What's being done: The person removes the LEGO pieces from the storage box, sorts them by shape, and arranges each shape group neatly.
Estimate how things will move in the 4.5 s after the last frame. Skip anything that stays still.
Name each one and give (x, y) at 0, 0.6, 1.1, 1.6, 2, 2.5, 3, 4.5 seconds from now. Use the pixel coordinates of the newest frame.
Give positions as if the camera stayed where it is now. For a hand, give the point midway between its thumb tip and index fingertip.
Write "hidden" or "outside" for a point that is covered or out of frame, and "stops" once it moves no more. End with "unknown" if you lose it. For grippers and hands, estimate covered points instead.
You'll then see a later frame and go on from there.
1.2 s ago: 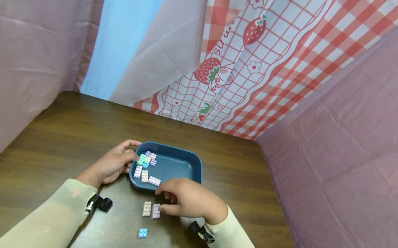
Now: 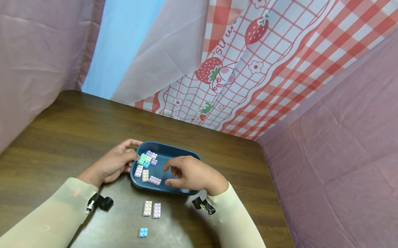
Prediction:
right hand: (169, 177) (165, 171) (161, 162) stops

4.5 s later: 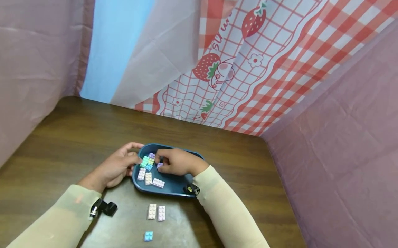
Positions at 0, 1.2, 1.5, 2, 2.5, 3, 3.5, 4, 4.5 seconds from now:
small purple square LEGO brick: (160, 165) (162, 187) (161, 209) (166, 231) (165, 237) (164, 236) stops
right hand: (161, 165) (164, 188) (164, 209) (167, 231) (167, 239) (165, 239) (164, 239) stops

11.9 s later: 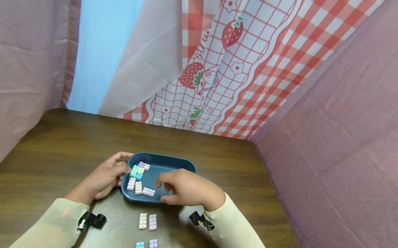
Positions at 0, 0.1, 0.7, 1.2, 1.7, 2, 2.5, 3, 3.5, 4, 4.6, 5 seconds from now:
pale pink rectangular LEGO brick: (149, 192) (149, 192) (149, 192) (149, 192) (147, 194) (147, 194) (148, 194) (154, 186) (164, 188) (160, 216) (161, 222) (160, 222)
right hand: (164, 193) (163, 191) (157, 179) (154, 185) (152, 189) (152, 193) (153, 193) (160, 186) (169, 189) (166, 217) (165, 223) (164, 224)

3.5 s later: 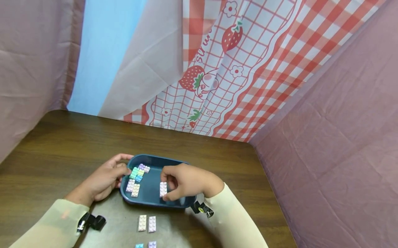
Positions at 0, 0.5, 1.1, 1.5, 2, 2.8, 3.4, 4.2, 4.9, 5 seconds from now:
pale pink rectangular LEGO brick: (164, 189) (160, 218) (160, 224) stops
right hand: (168, 190) (166, 218) (165, 225) (163, 226) (162, 226) (162, 226) (164, 213) (156, 178) (147, 173) (146, 173)

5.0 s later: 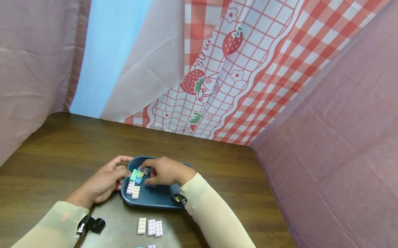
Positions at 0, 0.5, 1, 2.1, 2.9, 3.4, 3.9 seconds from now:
small purple square LEGO brick: (141, 169) (142, 170) (143, 170) (147, 175) (151, 175) stops
small pale pink square LEGO brick: (146, 171) (147, 172) (147, 172) (150, 179) (153, 180) stops
right hand: (147, 176) (144, 174) (145, 174) (151, 179) (156, 178) (153, 180) (151, 180)

